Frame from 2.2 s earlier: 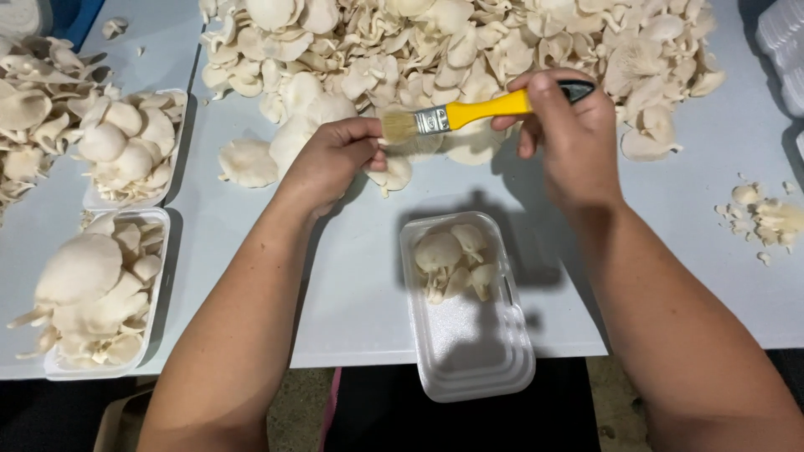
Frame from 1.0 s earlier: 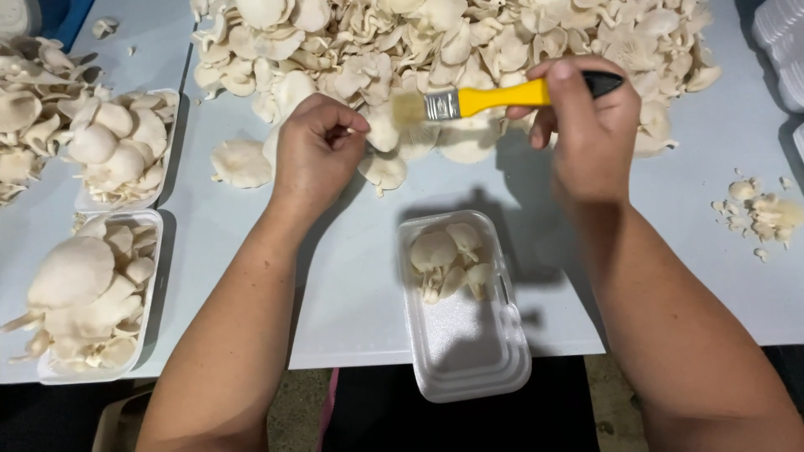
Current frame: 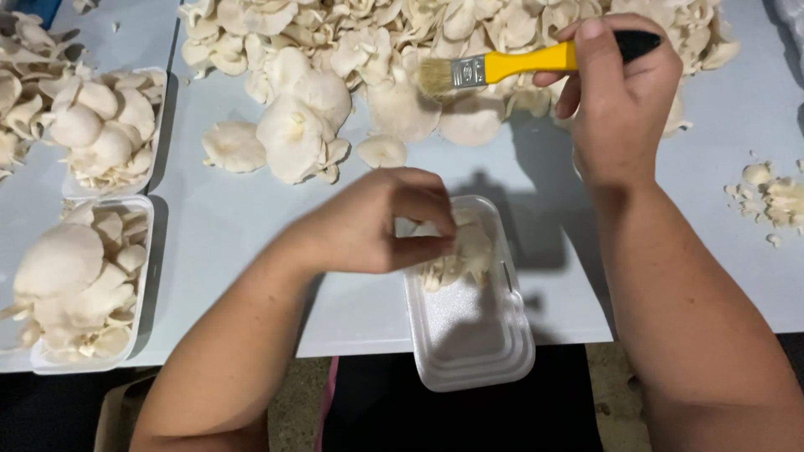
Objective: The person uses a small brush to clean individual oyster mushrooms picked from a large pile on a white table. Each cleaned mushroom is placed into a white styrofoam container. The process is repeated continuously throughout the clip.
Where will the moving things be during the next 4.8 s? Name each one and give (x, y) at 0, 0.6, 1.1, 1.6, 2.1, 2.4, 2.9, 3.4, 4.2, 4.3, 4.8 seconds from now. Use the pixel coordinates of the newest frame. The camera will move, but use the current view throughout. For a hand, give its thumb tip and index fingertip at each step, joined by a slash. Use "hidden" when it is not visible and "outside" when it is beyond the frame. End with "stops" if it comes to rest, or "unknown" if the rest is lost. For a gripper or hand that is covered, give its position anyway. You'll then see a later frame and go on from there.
yellow-handled brush: (530, 62) (531, 62) (524, 67) (523, 70) (521, 70) (521, 69) (519, 71) (519, 72) (519, 60) (513, 59) (485, 85)
round-capped oyster mushroom: (382, 152) (382, 152) (382, 152) (382, 152) (382, 152) (382, 152) (382, 152) (381, 155) (367, 121) (354, 131) (366, 123)
left hand: (452, 250)/(448, 253) (386, 180)/(394, 173) (424, 268)/(445, 268) (422, 264)/(410, 288) (447, 263)/(421, 279) (428, 264)/(440, 277) (342, 142)/(322, 167) (375, 182)/(332, 199) (370, 121)/(371, 119) (362, 107)/(360, 104) (350, 90)/(347, 95)
right hand: (590, 23)/(568, 41) (585, 28)/(566, 41) (577, 35)/(553, 50) (574, 34)/(552, 53) (572, 37)/(553, 58) (572, 35)/(553, 52) (570, 36)/(556, 48) (567, 39)/(550, 53) (586, 27)/(564, 41) (583, 30)/(552, 38) (552, 56)/(530, 69)

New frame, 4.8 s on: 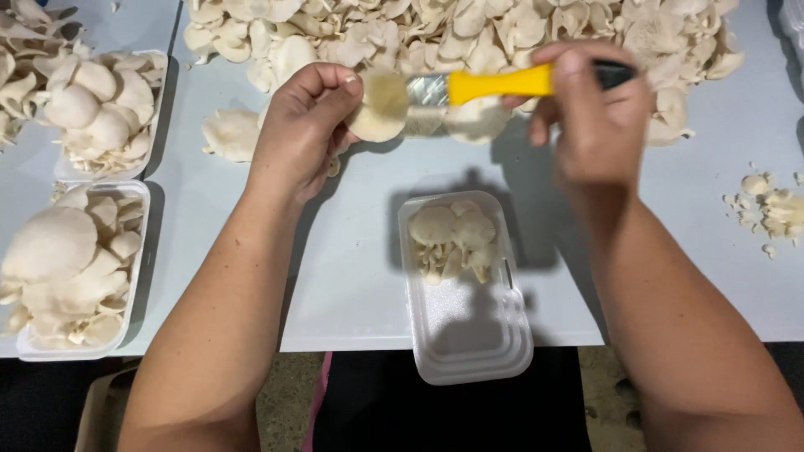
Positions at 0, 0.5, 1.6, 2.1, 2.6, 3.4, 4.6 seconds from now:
yellow-handled brush: (498, 84) (456, 117) (492, 91) (487, 89) (515, 65) (485, 97) (474, 112)
round-capped oyster mushroom: (376, 117) (362, 110) (366, 97) (361, 106) (363, 109) (373, 144) (364, 112)
left hand: (359, 83)/(355, 88) (337, 81)/(344, 78) (340, 78)/(341, 82) (342, 70)/(356, 70) (343, 76)/(357, 72) (383, 118)/(392, 108) (358, 97)/(366, 71)
right hand: (567, 58)/(543, 71) (508, 119)/(487, 106) (547, 59)/(524, 77) (554, 56)/(525, 68) (588, 44)/(557, 50) (553, 64)/(520, 75) (535, 73)/(505, 92)

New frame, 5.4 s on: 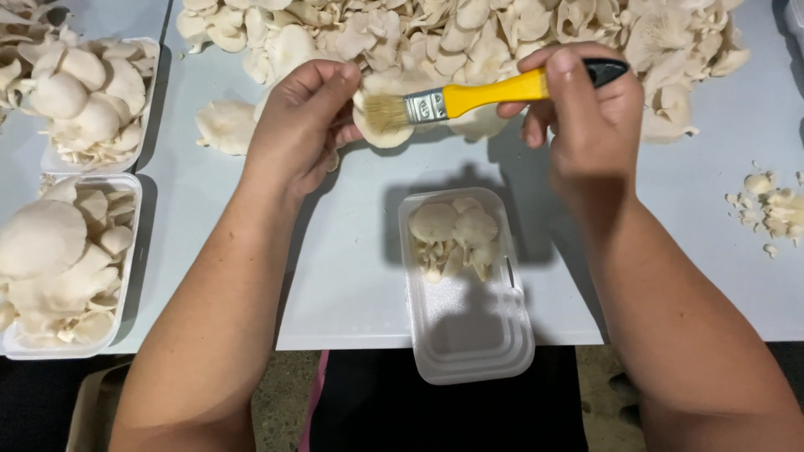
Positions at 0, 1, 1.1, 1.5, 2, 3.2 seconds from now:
yellow-handled brush: (490, 93) (514, 69) (530, 61) (512, 79) (504, 60) (486, 91)
round-capped oyster mushroom: (383, 113) (378, 109) (379, 110) (383, 113) (390, 120) (376, 91)
left hand: (356, 71)/(358, 84) (360, 93)/(363, 80) (360, 94)/(362, 76) (366, 95)/(372, 73) (377, 129)/(389, 78) (354, 85)/(366, 52)
right hand: (560, 55)/(530, 69) (587, 26)/(550, 46) (610, 21)/(564, 39) (581, 33)/(558, 53) (560, 44)/(550, 44) (531, 69)/(525, 67)

